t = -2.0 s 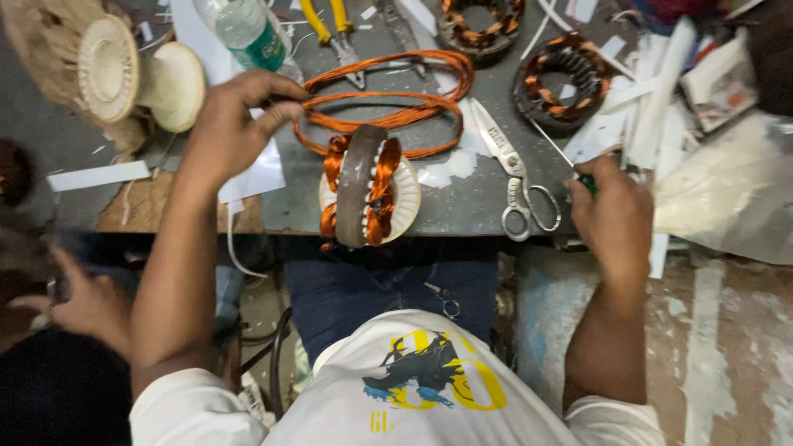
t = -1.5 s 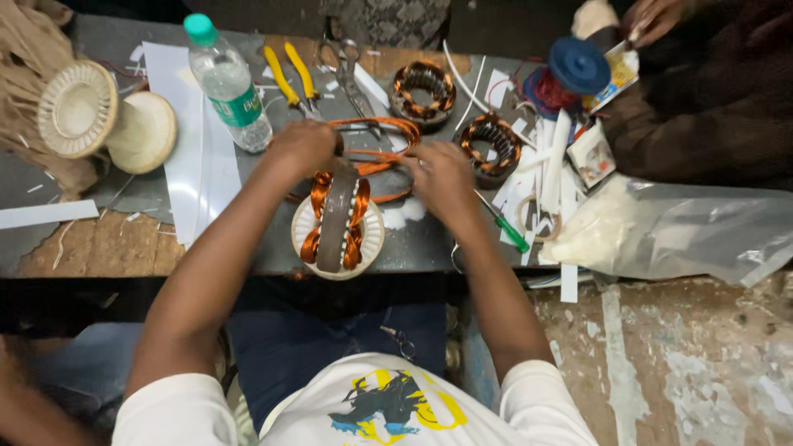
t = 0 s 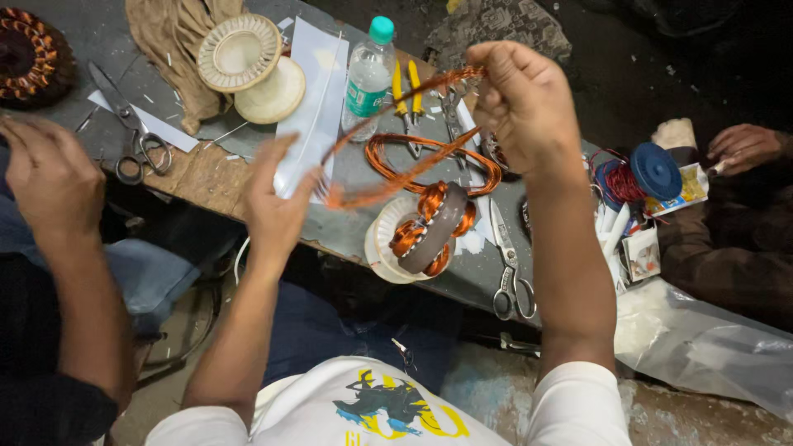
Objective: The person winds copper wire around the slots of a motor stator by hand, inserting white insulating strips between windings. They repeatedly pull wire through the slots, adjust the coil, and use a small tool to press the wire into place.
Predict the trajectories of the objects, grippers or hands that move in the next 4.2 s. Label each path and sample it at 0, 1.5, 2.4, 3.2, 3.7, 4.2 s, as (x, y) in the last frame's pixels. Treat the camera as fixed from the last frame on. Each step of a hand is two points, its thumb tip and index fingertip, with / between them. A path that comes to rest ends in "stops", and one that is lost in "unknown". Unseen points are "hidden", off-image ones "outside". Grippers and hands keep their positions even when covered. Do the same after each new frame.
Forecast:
copper wire coil: (399, 139) (445, 250) (447, 249) (444, 253) (475, 249) (439, 259)
motor stator with copper windings: (434, 228) (411, 235) (415, 232) (407, 234) (417, 233) (398, 234)
left hand: (316, 175)/(295, 142) (365, 244)/(382, 235) (360, 241)/(378, 230) (360, 249)/(380, 231) (373, 209)/(393, 185) (371, 215)/(371, 214)
right hand: (498, 50)/(474, 60) (483, 288)/(493, 280) (434, 271)/(433, 257) (435, 278)/(425, 261) (477, 260)/(493, 248) (471, 250)/(468, 238)

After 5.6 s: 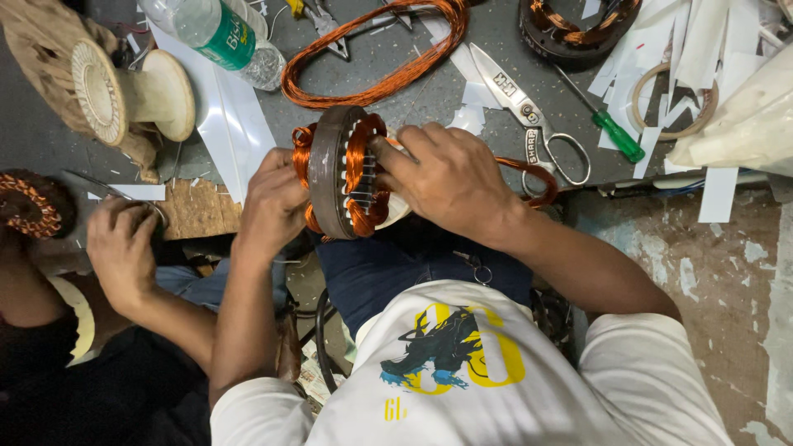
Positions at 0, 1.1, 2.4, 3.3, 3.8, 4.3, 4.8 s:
copper wire coil: (527, 177) (439, 181) (513, 187) (425, 171) (487, 206) stops
left hand: (310, 191)/(309, 194) (318, 185)/(322, 174) (331, 180)/(329, 161) (236, 129)/(220, 111) (448, 180)/(461, 157) stops
right hand: (382, 181)/(378, 140) (550, 191)/(538, 197) (377, 185)/(374, 139) (445, 173)/(440, 138) (528, 184)/(526, 173) (517, 187)/(519, 175) (507, 186)/(510, 172)

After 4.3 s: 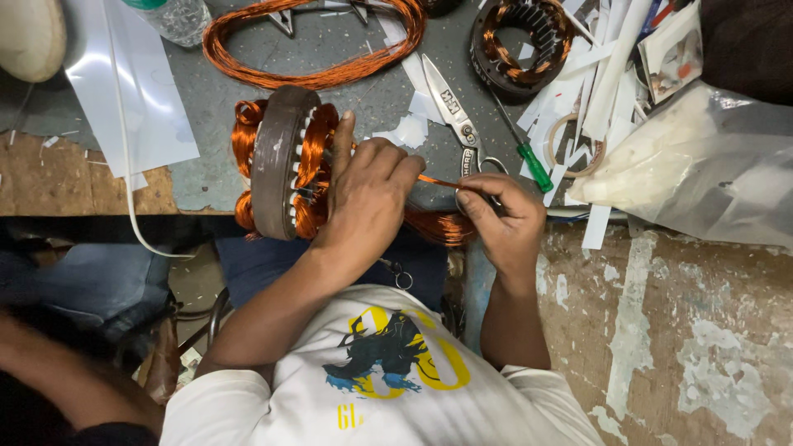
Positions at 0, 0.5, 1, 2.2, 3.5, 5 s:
copper wire coil: (437, 208) (437, 209) (440, 206) (434, 207) (453, 205) (388, 188)
left hand: (401, 178)/(417, 159) (402, 178)/(417, 161) (400, 179)/(417, 163) (401, 178)/(417, 161) (428, 195)/(440, 176) (237, 118)/(226, 102)
right hand: (464, 194)/(468, 182) (458, 191)/(463, 179) (486, 174)/(484, 173) (460, 186)/(454, 178) (460, 262)/(401, 201) (482, 202)/(476, 189)

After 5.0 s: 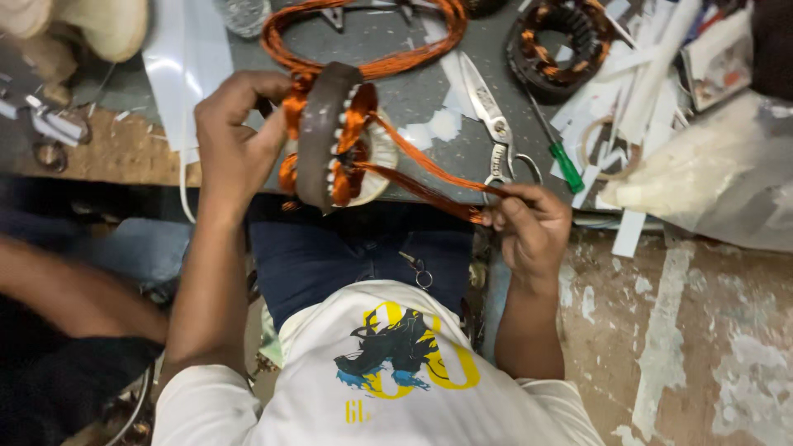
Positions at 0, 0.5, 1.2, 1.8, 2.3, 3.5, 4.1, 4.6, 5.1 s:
copper wire coil: (421, 180) (424, 171) (421, 171) (381, 172) (377, 223) (415, 150) (394, 150) stops
left hand: (289, 104)/(282, 89) (314, 120)/(305, 99) (238, 112)/(237, 106) (447, 224)/(467, 214) (359, 225)/(373, 224) (306, 155)/(314, 128) (304, 148)/(309, 125) (315, 160)/(310, 138) (302, 166)/(309, 147)
right hand: (510, 201)/(505, 188) (506, 197)/(503, 184) (499, 197)/(498, 185) (463, 240)/(434, 189) (389, 206)/(377, 170) (389, 160)/(392, 141) (382, 163)/(381, 146) (380, 171)/(377, 149) (382, 168)/(384, 156)

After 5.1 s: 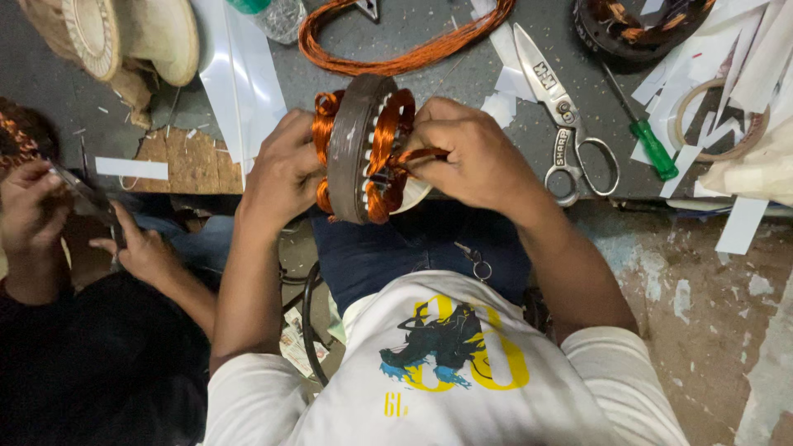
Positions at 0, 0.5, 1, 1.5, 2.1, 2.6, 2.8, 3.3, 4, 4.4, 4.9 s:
copper wire coil: (415, 156) (435, 173) (442, 187) (427, 181) (427, 181) (427, 181) (427, 181) (427, 181) (421, 140) stops
small white insulating strip: hidden hidden hidden (453, 226) (443, 240) (430, 223) (424, 215) (407, 193) hidden hidden hidden
left hand: (336, 168)/(340, 149) (336, 173)/(339, 146) (294, 225)/(275, 210) (443, 249)/(444, 226) (434, 246)/(439, 234) (295, 190)/(283, 176) (325, 174)/(326, 145) (329, 177)/(344, 164) (340, 162)/(344, 135) (323, 157)/(337, 137) (337, 158)/(342, 138)
right hand: (411, 167)/(412, 154) (564, 113)/(567, 93) (503, 192)/(481, 158) (459, 238)/(460, 229) (450, 243)/(452, 235) outside outside (429, 220)/(427, 209) (409, 166)/(411, 151) (405, 171)/(404, 153) (404, 174)/(403, 155)

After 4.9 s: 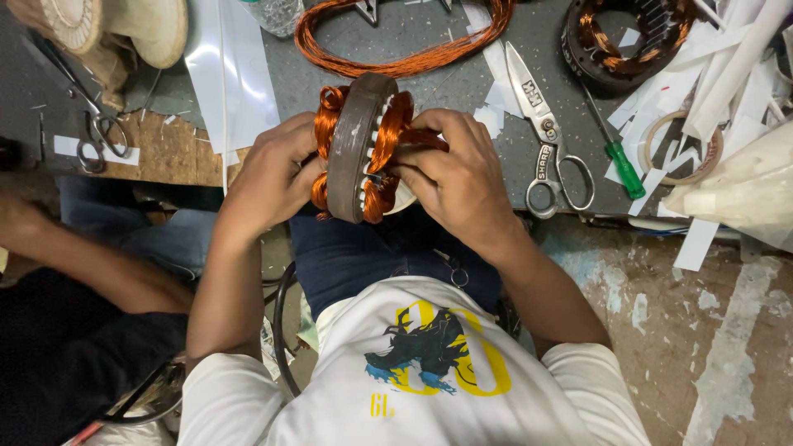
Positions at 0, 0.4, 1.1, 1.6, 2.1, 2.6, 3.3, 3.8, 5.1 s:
copper wire coil: (421, 139) (423, 134) (419, 150) (423, 174) (425, 159) (427, 147) (425, 145) (414, 150) (425, 166)
left hand: (334, 156)/(341, 135) (326, 156)/(339, 132) (337, 172)/(347, 131) (338, 172)/(338, 140) (332, 169)/(338, 132) (337, 169)/(340, 134) (343, 162)/(346, 135) (345, 158)/(349, 123) (334, 133)/(333, 124)
right hand: (402, 175)/(402, 156) (398, 172)/(403, 154) (421, 184)/(415, 174) outside (415, 176)/(425, 174) (405, 170)/(419, 161) (407, 167)/(408, 151) (403, 182)/(410, 168) (408, 128)/(416, 120)

